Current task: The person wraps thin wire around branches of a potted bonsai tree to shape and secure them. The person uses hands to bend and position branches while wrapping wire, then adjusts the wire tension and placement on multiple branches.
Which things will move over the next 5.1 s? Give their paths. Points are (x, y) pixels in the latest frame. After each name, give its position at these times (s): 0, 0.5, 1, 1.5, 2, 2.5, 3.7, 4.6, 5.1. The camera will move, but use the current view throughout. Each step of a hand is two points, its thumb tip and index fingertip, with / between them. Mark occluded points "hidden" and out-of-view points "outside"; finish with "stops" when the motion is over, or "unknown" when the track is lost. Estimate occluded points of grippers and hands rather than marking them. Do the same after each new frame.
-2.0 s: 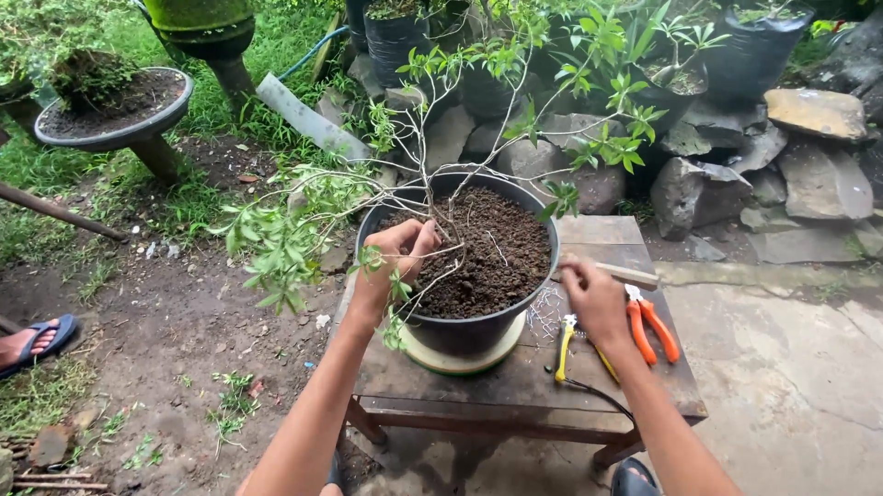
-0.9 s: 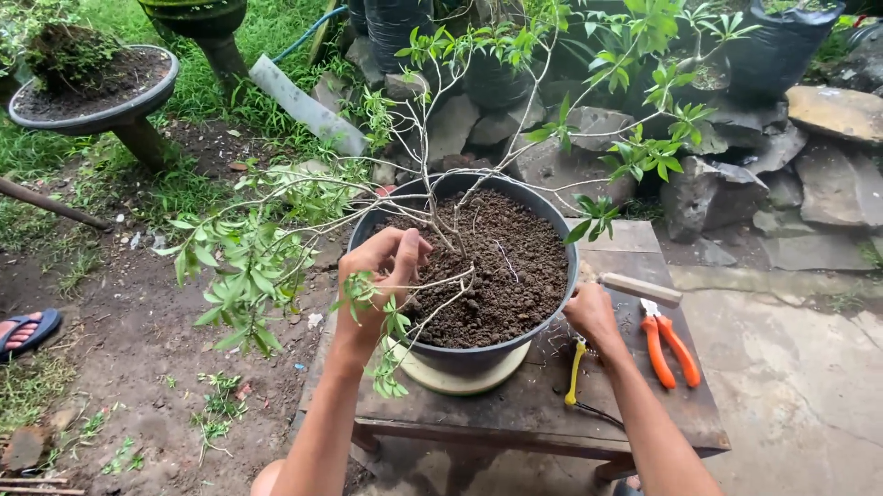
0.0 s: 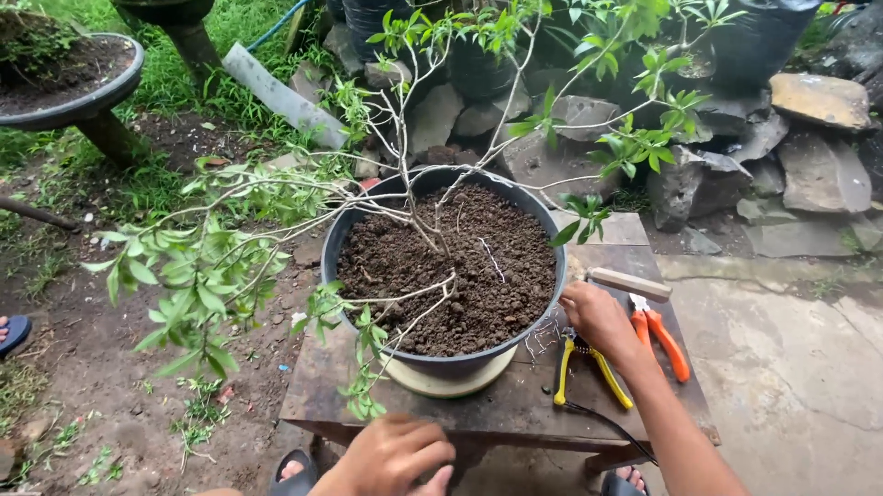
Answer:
short piece of thin wire: hidden hidden hidden hidden hidden (470, 383) (466, 328) (476, 323) (481, 331)
left hand: (449, 461)/(442, 461) (448, 454)/(453, 452) (457, 427)/(475, 408) (466, 423)/(482, 413) (466, 431)/(485, 416) (443, 388)/(460, 351) (436, 332)/(450, 316) (463, 360)/(456, 337) (467, 371)/(458, 354)
right hand: (559, 302)/(553, 305) (561, 300)/(544, 290) (558, 300)/(558, 283) (562, 288)/(556, 285) (604, 294)/(604, 292) (496, 389)/(481, 368) (500, 337)/(481, 337) (500, 315)/(483, 291) (498, 309)/(484, 273)

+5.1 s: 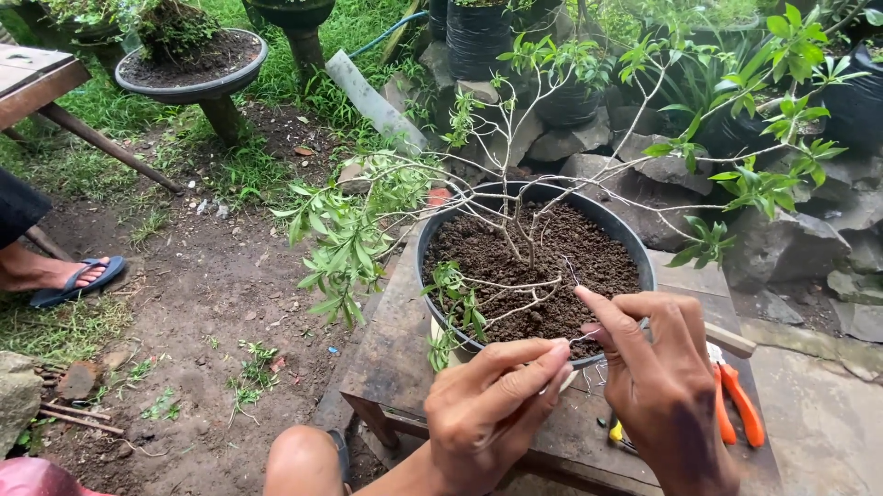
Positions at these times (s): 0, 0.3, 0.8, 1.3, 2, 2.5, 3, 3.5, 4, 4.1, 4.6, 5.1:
short piece of thin wire: (579, 339) (566, 333) (536, 324) (561, 333) (582, 333) (559, 337) (540, 328) (542, 357) (558, 357) (560, 358) (550, 364) (559, 364)
left hand: (566, 372)/(566, 352) (545, 355)/(549, 334) (518, 336)/(526, 322) (526, 346)/(542, 333) (564, 373)/(571, 357) (525, 342)/(539, 336) (526, 331)/(533, 328) (524, 338)/(535, 348) (550, 350)/(546, 352) (549, 350)/(546, 353) (533, 352)/(536, 363) (525, 355)/(530, 370)
right hand: (590, 324)/(586, 286) (613, 321)/(574, 303) (600, 345)/(548, 321) (620, 336)/(570, 326) (605, 324)/(587, 325) (608, 351)/(578, 341) (567, 359)/(551, 324) (583, 359)/(552, 356) (588, 361)/(565, 352) (590, 360)/(567, 353) (613, 373)/(557, 368) (584, 397)/(536, 385)

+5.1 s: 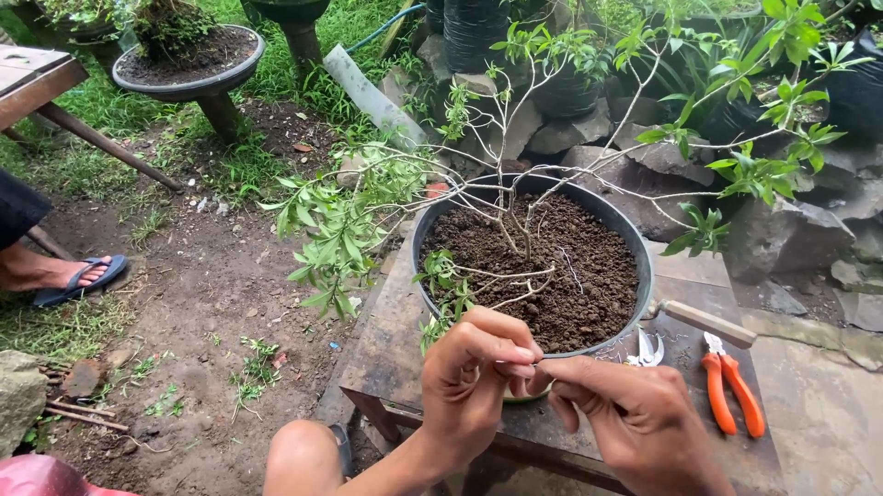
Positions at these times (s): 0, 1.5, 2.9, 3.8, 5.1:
left hand: (517, 348)/(521, 364) (522, 327)/(530, 333) (537, 342)/(537, 328) (540, 348)/(553, 360) (546, 355)/(538, 341)
right hand: (578, 390)/(529, 378) (608, 360)/(557, 350) (575, 373)/(538, 368) (587, 374)/(552, 389) (618, 370)/(557, 341)

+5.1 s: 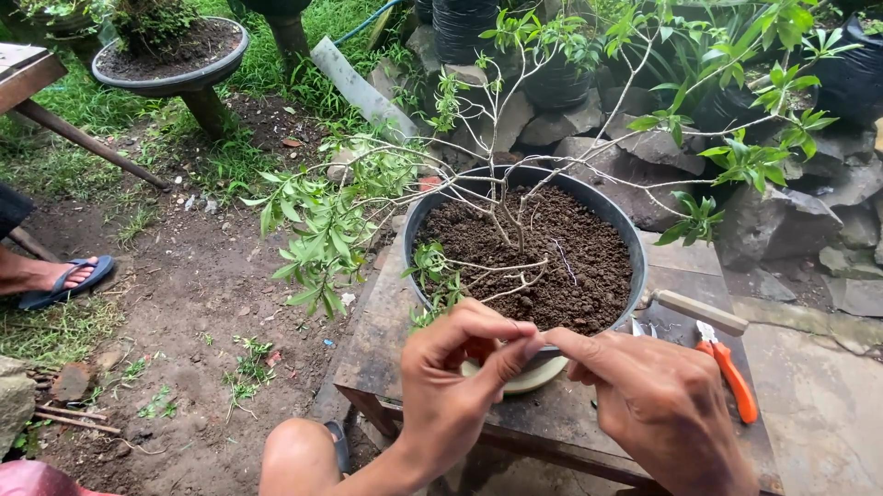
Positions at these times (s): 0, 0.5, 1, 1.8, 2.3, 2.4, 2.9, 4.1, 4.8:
short piece of thin wire: (541, 335) (549, 316) (534, 307) (535, 305) (531, 295) (528, 297) (527, 304) (561, 303) (554, 281)
left hand: (538, 349)/(530, 336) (514, 335)/(498, 327) (496, 310)/(485, 305) (513, 317)/(499, 312) (508, 304)/(497, 298) (508, 302)/(496, 297) (504, 302)/(495, 297) (537, 328)/(532, 320) (519, 312)/(505, 268)
right hand: (610, 362)/(549, 335) (588, 329)/(571, 304) (581, 338)/(568, 317) (568, 333)/(548, 297) (566, 319)/(546, 289) (568, 319)/(546, 290) (605, 339)/(549, 306) (601, 306)/(586, 286) (600, 313)/(590, 285)

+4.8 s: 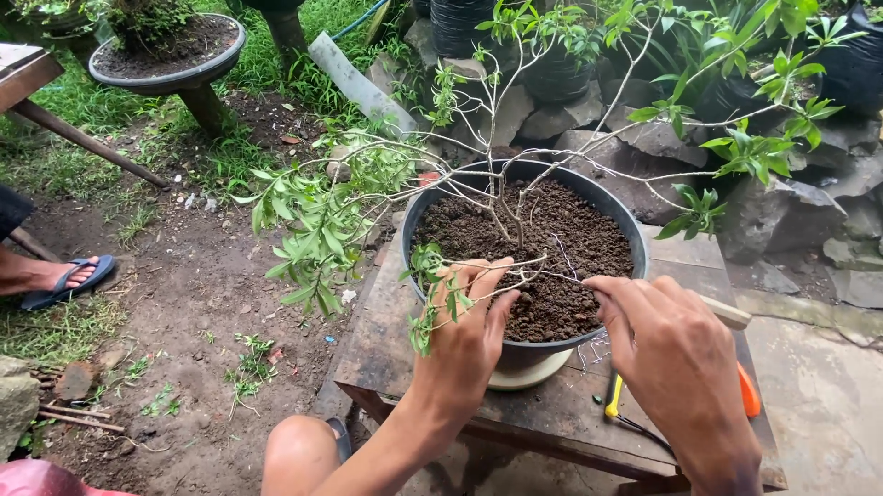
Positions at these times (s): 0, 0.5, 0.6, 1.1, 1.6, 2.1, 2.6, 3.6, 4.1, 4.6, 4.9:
short piece of thin wire: (555, 276) (551, 276) (551, 275) (557, 272) (574, 263) (567, 269) (564, 254) (564, 252) hidden hidden hidden
left hand: (519, 308)/(505, 264) (514, 291)/(509, 266) (515, 290)/(507, 265) (516, 293)/(508, 269) (507, 276)/(498, 246) (472, 273)/(483, 250) (423, 321)/(489, 295) (427, 291)/(421, 284) (445, 325)/(456, 316) (551, 356)/(521, 339) (494, 332)/(495, 318)
right hand: (602, 308)/(591, 279) (590, 307)/(582, 276) (591, 307)/(584, 274) (601, 297)/(598, 271) (601, 292)/(602, 274) (593, 300)/(590, 276) (586, 280)/(580, 263) (580, 266)/(571, 261) (620, 256)/(622, 245) (645, 256)/(638, 246) (633, 245)/(628, 261)

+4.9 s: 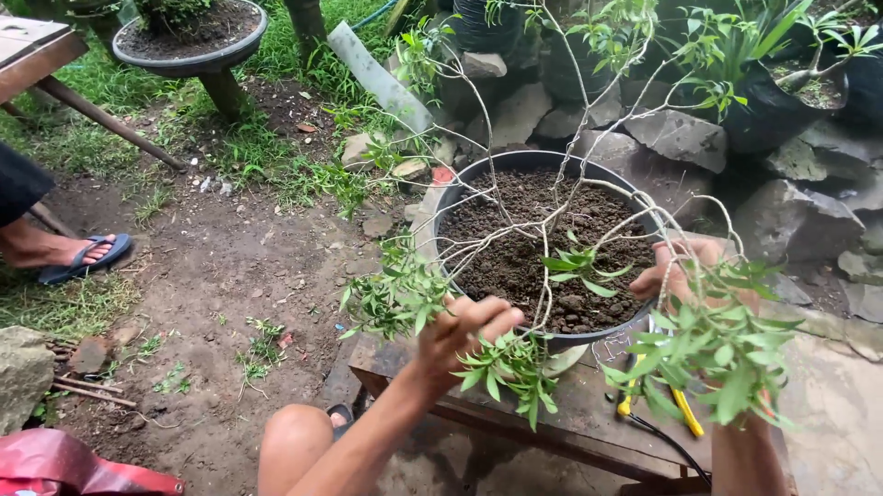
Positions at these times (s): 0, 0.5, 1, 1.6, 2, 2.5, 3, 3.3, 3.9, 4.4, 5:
left hand: (513, 323)/(517, 308) (490, 309)/(487, 304) (519, 341)/(556, 343) (468, 319)/(476, 305) (462, 288)/(458, 257) (461, 288)/(460, 268) (470, 310)/(475, 287) stops
right hand: (658, 244)/(651, 260) (707, 255)/(679, 243) (684, 259)/(701, 289) (673, 290)/(668, 308) (645, 309)/(637, 331) (631, 314)/(618, 321) (622, 312)/(615, 313) (623, 304)/(614, 306) (628, 303)/(620, 306) (633, 303)/(626, 310) (637, 300)/(630, 309)

